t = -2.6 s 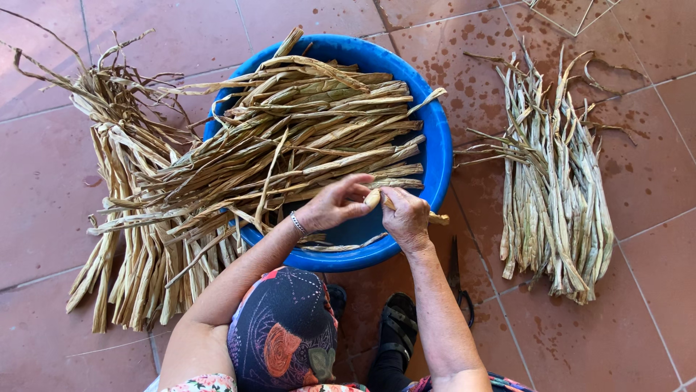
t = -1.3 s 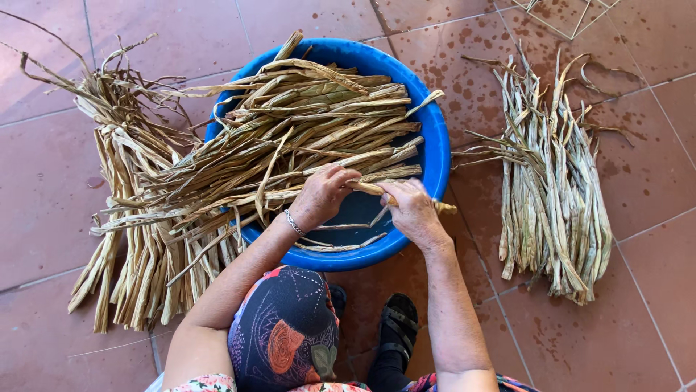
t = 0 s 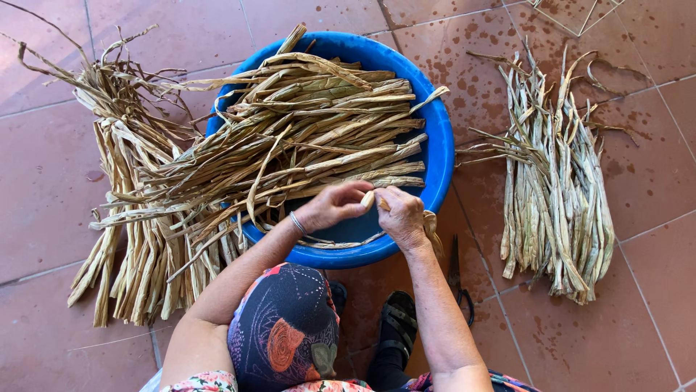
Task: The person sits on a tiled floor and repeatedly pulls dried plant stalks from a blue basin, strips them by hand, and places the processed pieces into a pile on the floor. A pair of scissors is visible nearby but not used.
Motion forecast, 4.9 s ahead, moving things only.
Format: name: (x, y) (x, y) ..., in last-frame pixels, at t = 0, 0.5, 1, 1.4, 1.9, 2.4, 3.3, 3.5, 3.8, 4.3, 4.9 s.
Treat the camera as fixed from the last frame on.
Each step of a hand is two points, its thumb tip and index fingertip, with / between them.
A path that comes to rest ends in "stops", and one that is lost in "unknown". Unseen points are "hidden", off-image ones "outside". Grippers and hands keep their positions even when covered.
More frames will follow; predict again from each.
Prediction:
bunch of dried plant stalks: (378, 201) (413, 219) (421, 196) (407, 210) (400, 192) (420, 199) (509, 188) (487, 174) (402, 178) (441, 210) (424, 194)
left hand: (362, 208)/(370, 190) (362, 208)/(364, 201) (315, 210)/(316, 205) (378, 192)/(374, 169) (381, 201)/(378, 202) (386, 215)/(377, 216) (357, 216)/(351, 215) (331, 208)/(335, 208) (326, 202)/(325, 201) (343, 163)/(343, 157) (375, 221)/(384, 192)
right hand: (379, 195)/(376, 190) (365, 204)/(365, 201) (463, 158)/(453, 153) (431, 176)/(427, 174) (434, 170)/(425, 172) (498, 166)/(498, 165) unknown

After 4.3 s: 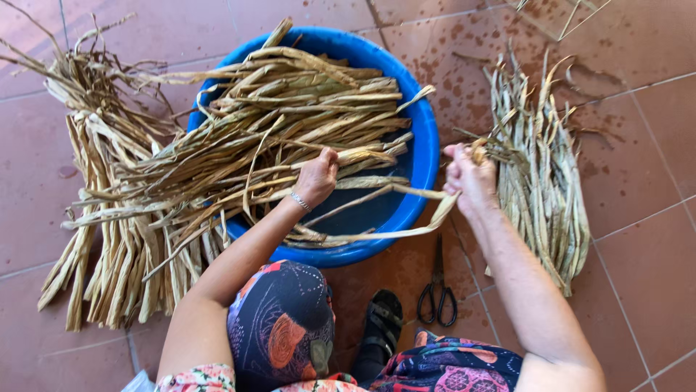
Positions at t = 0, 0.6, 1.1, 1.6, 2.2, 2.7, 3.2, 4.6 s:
bunch of dried plant stalks: (433, 212) (417, 197) (403, 202) (417, 170) (430, 189) (458, 207) (470, 202) (418, 201)
left hand: (335, 163)/(334, 156) (367, 222)/(377, 193) (436, 154)/(431, 158) (419, 166)/(407, 165) (397, 205)/(389, 208) (367, 216)/(358, 220) (323, 212)/(325, 208) (428, 150)/(424, 143)
right hand: (459, 146)/(449, 152) (433, 143)/(428, 138) (447, 136)/(430, 133) (458, 128)/(450, 128) (526, 147)/(523, 146) (585, 190)/(584, 185) (623, 163)/(601, 167) (443, 136)/(442, 141)

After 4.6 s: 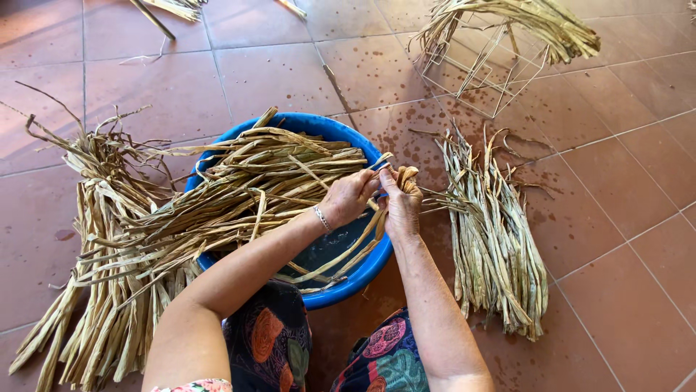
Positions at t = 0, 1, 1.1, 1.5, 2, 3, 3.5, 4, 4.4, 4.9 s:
bunch of dried plant stalks: (375, 223) (401, 221) (394, 214) (376, 212) (397, 216) (419, 229) (365, 225) (376, 236) (366, 219) (365, 219)
left hand: (378, 183)/(376, 179) (354, 228)/(347, 240) (349, 219)/(345, 221) (383, 195)/(380, 209) (376, 222)/(368, 236) (318, 241)/(312, 251) (317, 214)/(317, 208) (281, 191)/(280, 187) (322, 201)/(322, 201) (376, 187)/(377, 198)
right hand: (386, 170)/(386, 174) (485, 186)/(478, 188) (470, 176)/(462, 178) (416, 164)/(410, 168) (459, 176)/(456, 176) (534, 204)/(523, 207) (394, 179)/(388, 184) (377, 186)/(375, 189) (387, 173)/(380, 167) (391, 175)/(382, 166)

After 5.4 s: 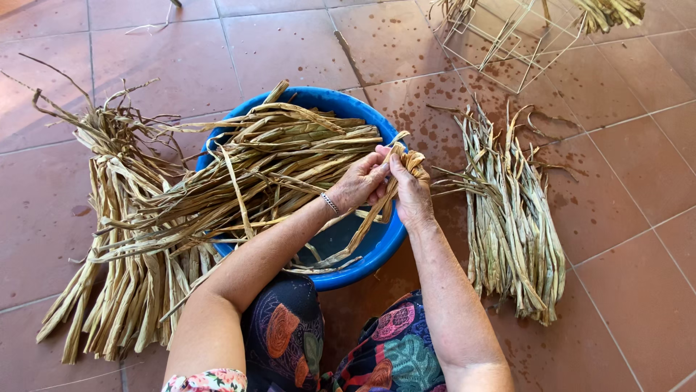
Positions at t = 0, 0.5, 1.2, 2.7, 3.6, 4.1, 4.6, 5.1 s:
bunch of dried plant stalks: (378, 205) (377, 207) (392, 201) (388, 207) (391, 198) (388, 198) (380, 200) (394, 200)
left hand: (388, 165)/(391, 171) (397, 168)/(395, 175) (377, 196)/(378, 212) (345, 185)/(345, 183) (362, 197)/(365, 180) (374, 204)/(377, 179) (360, 185)/(362, 179) (362, 184)/(371, 171)
right hand: (397, 157)/(385, 150) (406, 152)/(400, 155) (435, 149)/(430, 151) (390, 184)/(388, 177) (384, 189)/(385, 179) (381, 191)/(379, 180) (369, 189)/(370, 179) (429, 158)/(416, 156)

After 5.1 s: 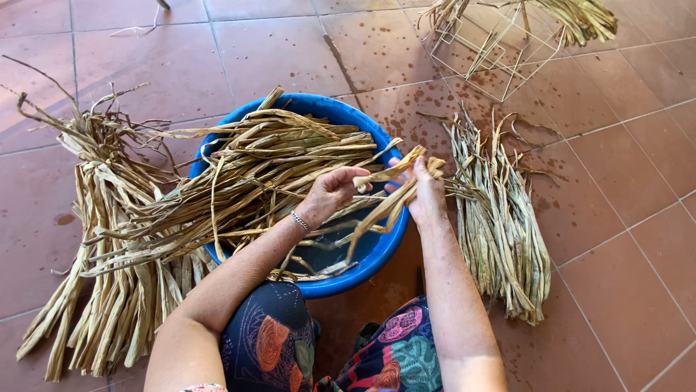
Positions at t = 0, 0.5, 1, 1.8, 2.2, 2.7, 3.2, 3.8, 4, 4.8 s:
bunch of dried plant stalks: (389, 201) (396, 203) (414, 203) (429, 214) (432, 206) (378, 225) (386, 221) (366, 213) (369, 198) (363, 192)
left hand: (358, 186)/(367, 173) (369, 208)/(365, 219) (385, 218)/(382, 232) (370, 238)/(365, 240) (322, 236)/(321, 237) (320, 218)/(318, 216) (326, 177)/(328, 179) (375, 176)/(368, 174) (377, 167)/(371, 172) (376, 159)/(370, 161)
right hand: (422, 160)/(410, 158) (471, 164)/(463, 164) (473, 170)/(469, 170) (509, 196)/(504, 198) (523, 178)/(515, 179) (388, 181)/(388, 177) (395, 172)/(388, 180) (386, 156)/(381, 153) (394, 149)/(381, 145) (386, 145)/(376, 148)

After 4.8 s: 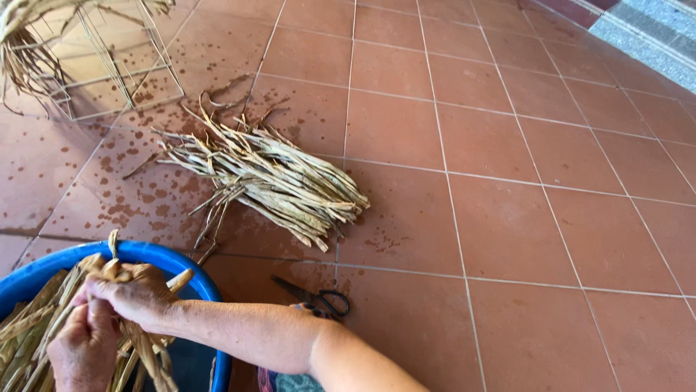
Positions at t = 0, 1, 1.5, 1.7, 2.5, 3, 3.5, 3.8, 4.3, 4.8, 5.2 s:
bunch of dried plant stalks: (136, 332) (170, 284) (195, 267) (202, 268) (193, 236) (153, 323) (163, 358) (10, 367) outside (43, 222) (130, 285)
left hand: (102, 300)/(109, 301) (156, 300)/(156, 306) (159, 330)/(171, 336) (160, 339)/(172, 347) outside outside/(135, 362) outside (69, 378)/outside (120, 336)/(51, 288) (84, 310)/(77, 297) (49, 367)/(22, 363)
right hand: (95, 280)/(90, 292) (162, 219)/(162, 228) (223, 171)/(221, 176) (237, 163)/(235, 169) (236, 115)/(236, 124) (118, 325)/(113, 316) (125, 365)/(133, 365) outside outside outside/(15, 76) (237, 181)/(234, 190)

